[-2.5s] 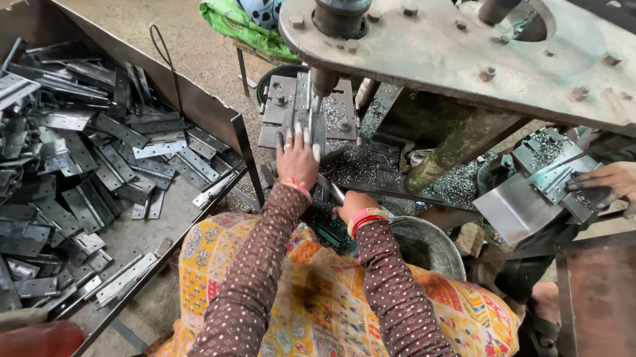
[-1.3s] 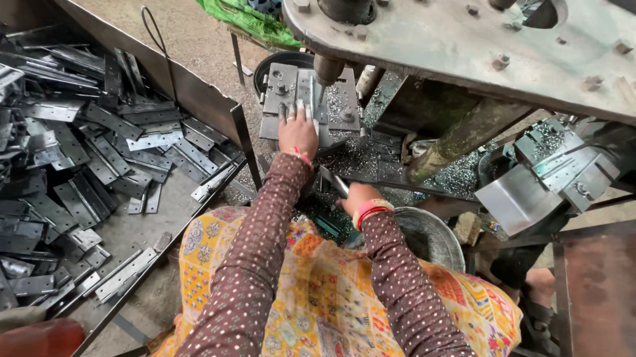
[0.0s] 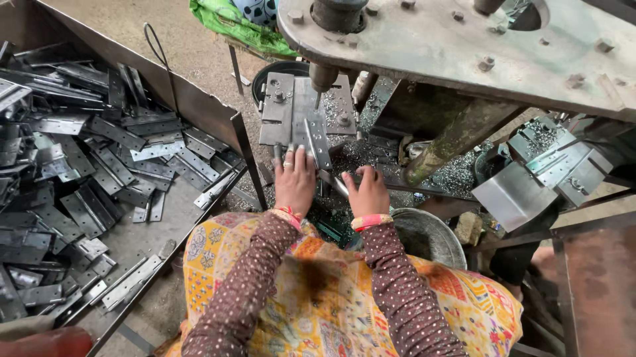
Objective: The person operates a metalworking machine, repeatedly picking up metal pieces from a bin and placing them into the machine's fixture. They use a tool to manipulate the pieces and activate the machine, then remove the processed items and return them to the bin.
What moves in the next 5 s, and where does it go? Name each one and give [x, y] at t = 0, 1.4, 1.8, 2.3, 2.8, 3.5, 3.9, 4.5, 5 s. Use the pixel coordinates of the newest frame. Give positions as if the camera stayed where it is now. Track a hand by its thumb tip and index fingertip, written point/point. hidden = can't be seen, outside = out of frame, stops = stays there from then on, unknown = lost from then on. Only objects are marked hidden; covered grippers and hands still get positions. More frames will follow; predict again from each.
steel machine lever handle: [336, 184] [332, 199] [332, 205] [332, 192] [334, 186] [342, 191] stops
steel hinge: [316, 144] [307, 118] [307, 113] [306, 101] [309, 94] [313, 91] stops
steel hinge: hidden hidden hidden hidden hidden hidden hidden [122, 198] [158, 178]
left hand: [311, 167]/[306, 155] [304, 145]/[300, 137] [304, 137]/[300, 136] [307, 130]/[304, 130] [305, 124]/[303, 126] [197, 162]/[188, 157] [123, 176]/[93, 171] [143, 210]/[112, 202] [169, 187]/[132, 168]
right hand: [344, 174]/[362, 172] [337, 219]/[348, 213] [337, 223]/[349, 219] [337, 214]/[349, 210] [339, 211]/[354, 206] [346, 210]/[362, 206] [345, 215]/[360, 213] stops

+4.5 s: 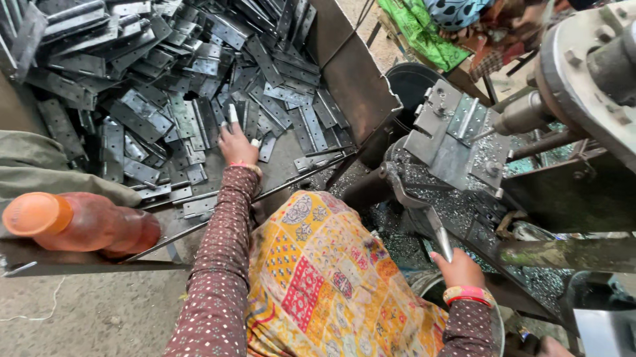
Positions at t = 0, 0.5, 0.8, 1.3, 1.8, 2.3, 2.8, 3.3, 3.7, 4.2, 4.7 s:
steel machine lever handle: [439, 234] [438, 234] [442, 234] [440, 229] [442, 225] [433, 232] [425, 234] [421, 242] [457, 235] stops
steel hinge: [468, 119] [468, 119] [468, 119] [468, 119] [476, 104] hidden hidden hidden hidden hidden hidden
steel hinge: [243, 119] [297, 125] [443, 129] [463, 152] [460, 147] [463, 144] [472, 133] [473, 127] [462, 183] [448, 150] [458, 169]
left hand: [253, 139]/[235, 118] [304, 140]/[280, 102] [439, 163]/[427, 139] [456, 176]/[452, 166] [447, 176]/[436, 172] [447, 171]/[442, 165] [452, 166]/[448, 162] [455, 157]/[452, 153] [444, 207]/[447, 192] [464, 176]/[467, 164] [454, 192]/[444, 179]
right hand: [433, 254]/[449, 260] [430, 254]/[446, 259] [434, 252]/[449, 256] [434, 252]/[446, 255] [437, 250]/[449, 255] [426, 256]/[438, 257] [418, 256]/[430, 259] [412, 262]/[421, 267] [477, 231]/[487, 239] [483, 235]/[491, 241] [473, 232]/[479, 242]

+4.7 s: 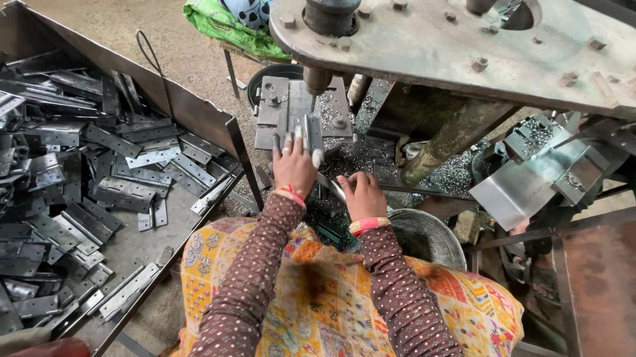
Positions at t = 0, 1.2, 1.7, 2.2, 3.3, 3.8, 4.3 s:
steel machine lever handle: [332, 186] [332, 190] [331, 195] [337, 209] [348, 202] [342, 198] [339, 191]
steel hinge: [309, 137] [304, 112] [302, 102] [297, 97] [313, 95] [313, 95] [311, 90]
steel hinge: hidden hidden hidden hidden [165, 153] [307, 128] [312, 129]
left hand: [313, 156]/[303, 151] [303, 138]/[301, 136] [301, 135]/[299, 138] [297, 135]/[292, 126] [175, 175]/[151, 156] [307, 145]/[292, 132] [314, 153]/[310, 148]
right hand: [339, 179]/[353, 183] [340, 211]/[352, 207] [338, 217]/[350, 211] [339, 226]/[351, 225] [351, 220]/[365, 216] [347, 218]/[361, 214] [345, 212]/[358, 208]

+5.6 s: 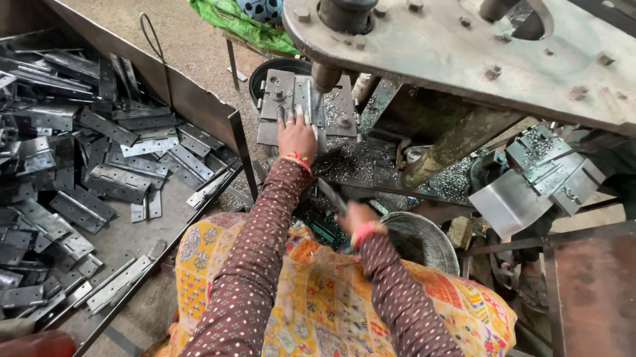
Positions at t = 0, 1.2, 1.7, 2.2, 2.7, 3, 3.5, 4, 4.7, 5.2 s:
steel hinge: [308, 101] [318, 149] [287, 125] [311, 128] [307, 125] [309, 124] [305, 109] [305, 100] [307, 89] [308, 96]
left hand: [310, 129]/[305, 129] [314, 172]/[311, 158] [311, 141]/[310, 127] [312, 151]/[307, 149] [308, 155]/[303, 149] [309, 149]/[304, 144] [306, 135]/[302, 133] [308, 129]/[304, 132] [304, 123]/[303, 125] [185, 154]/[170, 148]
right hand: [337, 217]/[351, 216] [348, 177]/[365, 176] [351, 176]/[365, 176] [337, 196]/[356, 190] [337, 214]/[350, 209] [336, 219]/[348, 217] [337, 217]/[348, 214] [338, 206]/[348, 202] [337, 220]/[351, 221] [343, 216]/[361, 214]

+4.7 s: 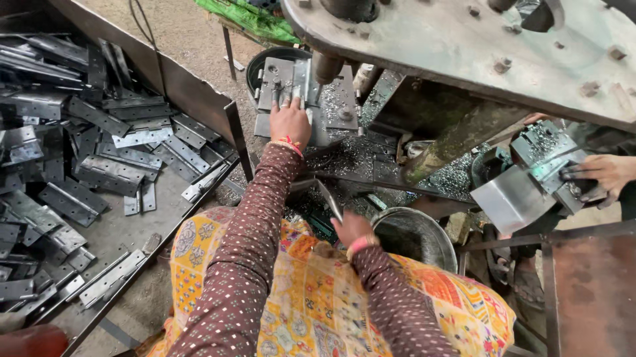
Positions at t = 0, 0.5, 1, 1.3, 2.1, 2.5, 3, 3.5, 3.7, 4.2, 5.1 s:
steel machine lever handle: [330, 200] [337, 194] [343, 201] [339, 200] [333, 192] [333, 202] [332, 209] [331, 205] [331, 204] [332, 210] [335, 194]
steel hinge: [109, 176] [109, 176] [115, 181] [140, 147] [309, 133] [309, 113] [307, 114] [308, 98] [308, 100] [306, 91] [294, 128]
left hand: [303, 117]/[302, 119] [180, 147]/[164, 141] [120, 189]/[100, 191] [147, 165]/[133, 159] [319, 152]/[306, 148] [304, 149]/[302, 145] [306, 140]/[303, 140] [311, 130]/[307, 131] [307, 140]/[306, 141] [303, 127]/[300, 128] [312, 130]/[308, 123]
right hand: [335, 217]/[348, 218] [340, 213]/[358, 210] [344, 219]/[358, 217] [341, 218]/[356, 215] [339, 213]/[352, 208] [337, 225]/[349, 226] [337, 227]/[351, 229] [333, 223]/[347, 224] [334, 224]/[347, 224] [335, 227]/[345, 230] [349, 182]/[365, 182]

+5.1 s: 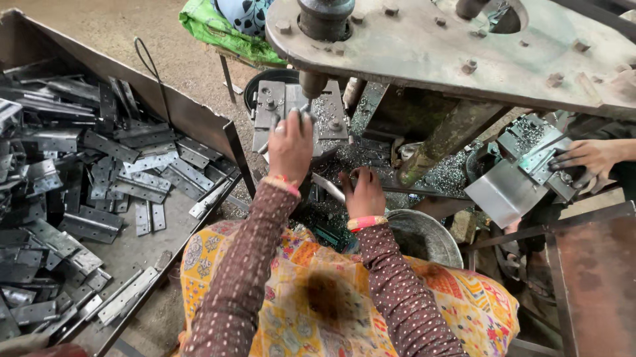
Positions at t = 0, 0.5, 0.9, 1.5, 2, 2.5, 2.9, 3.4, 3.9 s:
steel machine lever handle: [329, 187] [330, 188] [332, 204] [328, 208] [327, 202] [329, 198] [334, 196] [338, 192] [345, 192]
steel hinge: [286, 127] [300, 129] [305, 125] [300, 117] [297, 101] [295, 96] [286, 97] stops
steel hinge: [92, 223] [92, 223] [92, 223] [92, 223] [92, 223] [92, 223] [92, 223] [77, 223] [124, 222]
left hand: [304, 129]/[299, 122] [308, 158]/[298, 150] [300, 158]/[296, 151] [299, 144]/[296, 141] [299, 133]/[296, 135] [296, 127]/[294, 130] [256, 141]/[253, 138] [103, 217]/[83, 224] [130, 226]/[123, 230]
right hand: [342, 175]/[357, 175] [337, 180]/[353, 182] [331, 225]/[344, 217] [333, 222]/[344, 219] [331, 220]/[343, 218] [334, 217]/[347, 213] [337, 216]/[352, 211] [342, 211]/[357, 209] [347, 211]/[362, 206]

